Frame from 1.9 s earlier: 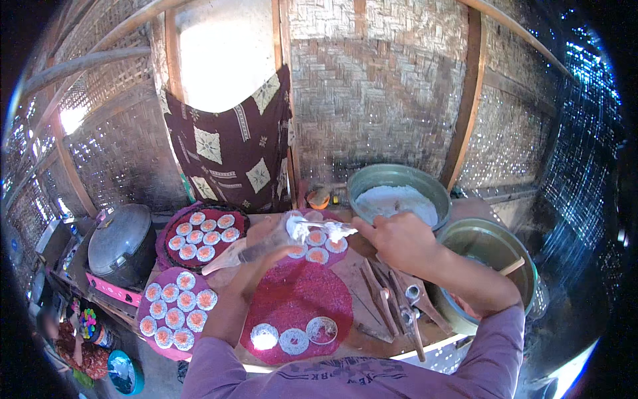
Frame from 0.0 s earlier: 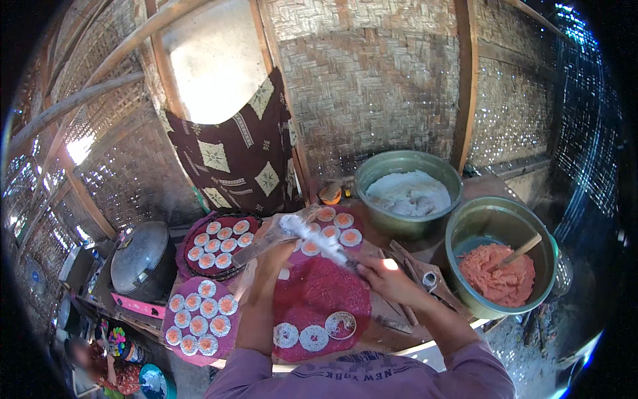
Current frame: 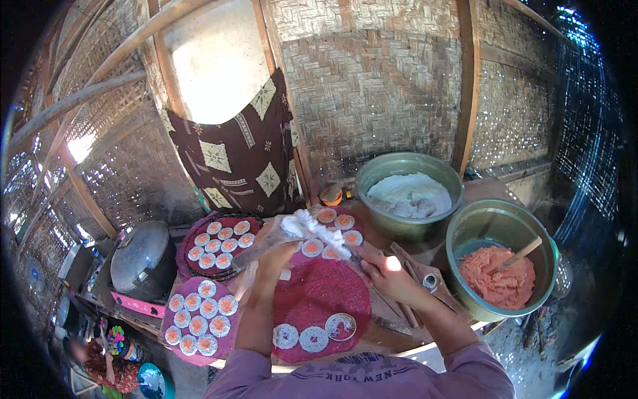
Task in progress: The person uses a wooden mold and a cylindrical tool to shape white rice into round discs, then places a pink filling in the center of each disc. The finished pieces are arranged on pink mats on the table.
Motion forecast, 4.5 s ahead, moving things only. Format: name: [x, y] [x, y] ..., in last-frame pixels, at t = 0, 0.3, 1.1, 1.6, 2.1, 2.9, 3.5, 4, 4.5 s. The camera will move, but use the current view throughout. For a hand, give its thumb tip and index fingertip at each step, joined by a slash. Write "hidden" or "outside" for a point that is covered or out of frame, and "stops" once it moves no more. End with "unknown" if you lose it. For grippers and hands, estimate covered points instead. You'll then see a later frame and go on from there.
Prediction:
dark wooden mold with metal cylinder: [281, 232] [285, 229] [258, 264] [309, 315] [323, 286] [349, 301] [352, 304] [336, 309] [338, 300]
light wooden plunger with white cylinder: [249, 255] [246, 267] [344, 267] [353, 284] [368, 255] [373, 276] [368, 285] [353, 292] [352, 283]
flat spatula for white dough: [334, 242] [326, 253] [442, 193] stops
left hand: [301, 227]/[295, 221] [305, 226]/[296, 218] [269, 253]/[271, 247] [334, 333]/[336, 314] [338, 321]/[345, 297] [294, 254]/[320, 237] [301, 266]/[314, 255] [285, 268]/[300, 261] [281, 257]/[290, 250]
right hand: [359, 267]/[346, 248] [353, 274]/[342, 259] [366, 251]/[332, 277] [358, 321]/[356, 262] [399, 260]/[361, 270] [403, 279]/[388, 315] [393, 294]/[395, 312] [380, 304]/[379, 318] [358, 281]/[338, 296]

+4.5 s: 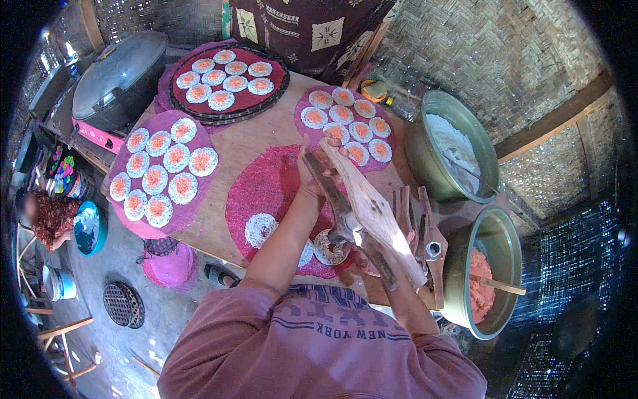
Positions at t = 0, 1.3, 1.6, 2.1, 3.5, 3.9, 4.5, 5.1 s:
dark wooden mold with metal cylinder: [349, 223] [260, 207] [235, 203] [261, 166] [252, 179] [254, 176] [169, 155] [147, 215]
light wooden plunger with white cylinder: [375, 213] [291, 172] [263, 169] [294, 142] [273, 167] [266, 155] [215, 149] [182, 225]
left hand: [303, 134]/[323, 133] [137, 111]/[146, 97] [124, 116]/[138, 99] [196, 101]/[225, 89] [193, 130]/[214, 124] [191, 119]/[201, 116] [109, 125]/[124, 129] [94, 189]/[169, 217]
right hand: [378, 213]/[349, 218] [299, 195]/[286, 189] [280, 163]/[248, 181] [321, 140]/[303, 192] [291, 174]/[300, 203] [298, 140]/[265, 171] [279, 191]/[280, 167] [286, 191]/[267, 175]

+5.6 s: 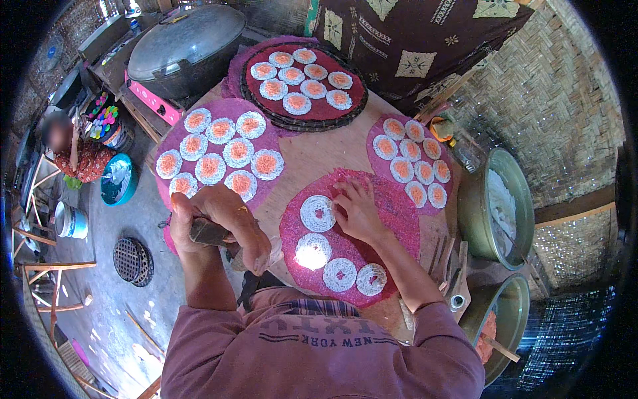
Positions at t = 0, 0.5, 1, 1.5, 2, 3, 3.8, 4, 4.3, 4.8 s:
dark wooden mold with metal cylinder: [214, 235] [202, 236] [151, 208] [350, 171] [352, 181] [345, 181] [352, 163] [344, 154] [315, 149] [187, 253]
light wooden plunger with white cylinder: [259, 254] [256, 257] [248, 257] [377, 163] [372, 174] [366, 179] [379, 162] [371, 154] [350, 153] [255, 259]
thin white shaping ring: [318, 213] [318, 213] [344, 194] [350, 200] stops
left hand: [158, 202]/[237, 249] [141, 203]/[223, 249] [80, 146]/[174, 248] [274, 65]/[323, 81] [297, 114]/[321, 119] [297, 120]/[321, 124] [305, 112]/[318, 116] [295, 113]/[308, 117] [246, 92]/[267, 104] [109, 205]/[195, 268]
right hand: [337, 211]/[336, 205] [346, 210]/[339, 202] [358, 193]/[359, 190] [409, 178]/[376, 200] [395, 180]/[380, 209] [388, 189]/[388, 220] [397, 176]/[368, 184] [383, 188]/[362, 193] [368, 212]/[368, 206] [347, 221]/[360, 180]

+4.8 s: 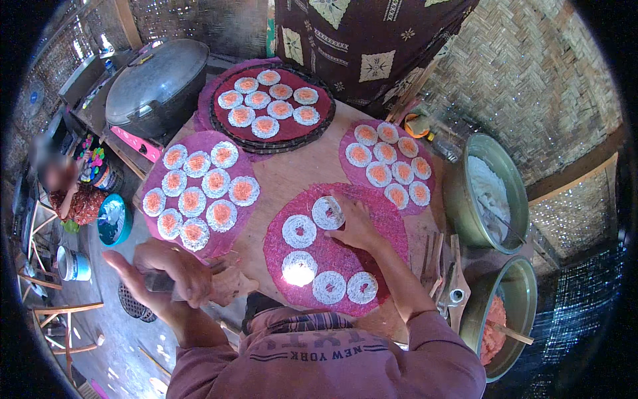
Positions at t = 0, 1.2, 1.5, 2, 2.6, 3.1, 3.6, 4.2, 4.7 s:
dark wooden mold with metal cylinder: [167, 283] [274, 319] [362, 299] [451, 341] [392, 223] [423, 121] [414, 198] [396, 197] [460, 166]
light wooden plunger with white cylinder: [227, 283] [309, 316] [388, 295] [441, 311] [546, 280] [499, 138] [428, 237] [417, 230] [431, 144]
flat spatula for white dough: [497, 219] [497, 219] [497, 219] [497, 219] [497, 219] [497, 219] [487, 221] [467, 184] [512, 211]
thin white shaping ring: [329, 212] [330, 250] stops
left hand: [98, 249]/[176, 296] [198, 260]/[251, 274] [377, 339]/[384, 311] [430, 345]/[423, 345] [393, 242]/[400, 233] [468, 123]/[472, 103] [429, 216]/[428, 194] [415, 214]/[415, 202] [462, 183]/[471, 165]
right hand: [331, 233]/[336, 192] [331, 335]/[326, 315] [403, 332]/[403, 323] [461, 313]/[463, 297] [586, 231]/[593, 218] [541, 164]/[526, 153] [490, 224]/[496, 220] [475, 201]/[469, 190] [519, 233]/[514, 230]

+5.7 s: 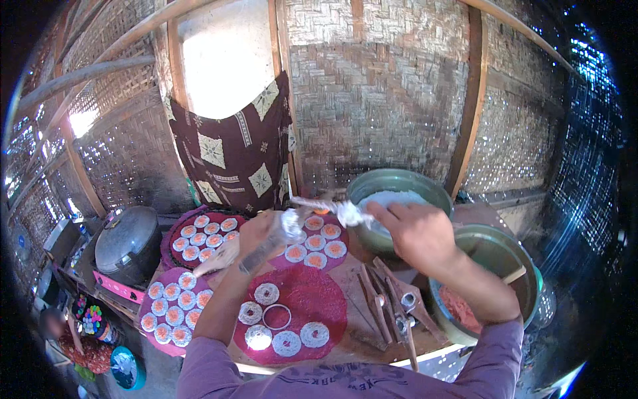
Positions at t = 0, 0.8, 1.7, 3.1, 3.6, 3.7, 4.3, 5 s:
dark wooden mold with metal cylinder: [285, 229] [295, 225] [216, 214] [307, 242] [309, 242] [309, 242] [309, 244] [305, 240]
light wooden plunger with white cylinder: [221, 257] [229, 278] [269, 266] [327, 321] stops
flat spatula for white dough: [334, 207] [294, 204] [430, 225] stops
left hand: [287, 230]/[282, 217] [297, 222]/[291, 212] [241, 222]/[240, 214] [302, 228]/[313, 246] [302, 227]/[314, 246] [302, 228]/[314, 246] [302, 229]/[314, 247] [299, 226]/[314, 242]
right hand: [387, 236]/[371, 215] [333, 255]/[326, 228] [394, 237]/[390, 230] [347, 292]/[342, 271] [345, 293]/[337, 275] [343, 293]/[336, 275] [342, 293]/[336, 274] [349, 287]/[340, 270]

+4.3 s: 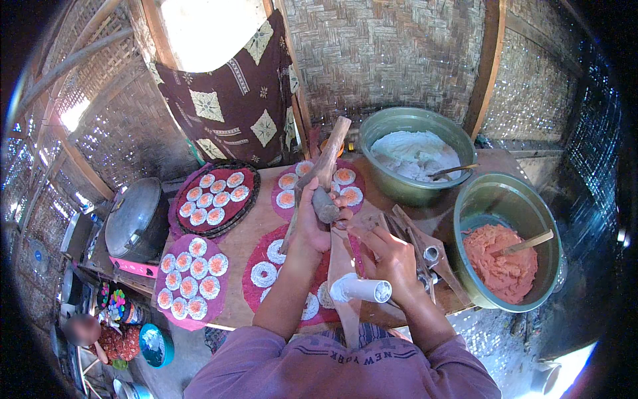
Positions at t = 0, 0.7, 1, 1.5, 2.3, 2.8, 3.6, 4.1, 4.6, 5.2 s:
dark wooden mold with metal cylinder: [321, 196] [316, 192] [270, 165] [248, 189] [251, 199] [251, 201] [251, 199] [256, 197] stops
light wooden plunger with white cylinder: [345, 285] [345, 283] [355, 242] [357, 229] [326, 237] [326, 238] [332, 242] [325, 245] stops
thin metal pick: [349, 229] [343, 224] [344, 183] [315, 228] [314, 222] [314, 220] [316, 226] [314, 225] [311, 222] [311, 221]
left hand: [312, 179]/[327, 199] [307, 176]/[326, 193] [266, 149]/[300, 159] [242, 183]/[271, 182] [246, 195]/[276, 197] [246, 193]/[275, 198] [247, 191]/[274, 198] [252, 189]/[279, 195] stops
right hand: [361, 253]/[354, 231] [369, 245]/[358, 226] [380, 210]/[371, 182] [355, 269]/[337, 237] [343, 253]/[330, 226] [342, 244]/[328, 224] [348, 244]/[339, 228] [341, 247]/[325, 227] [339, 246]/[323, 226] [337, 243]/[320, 222]

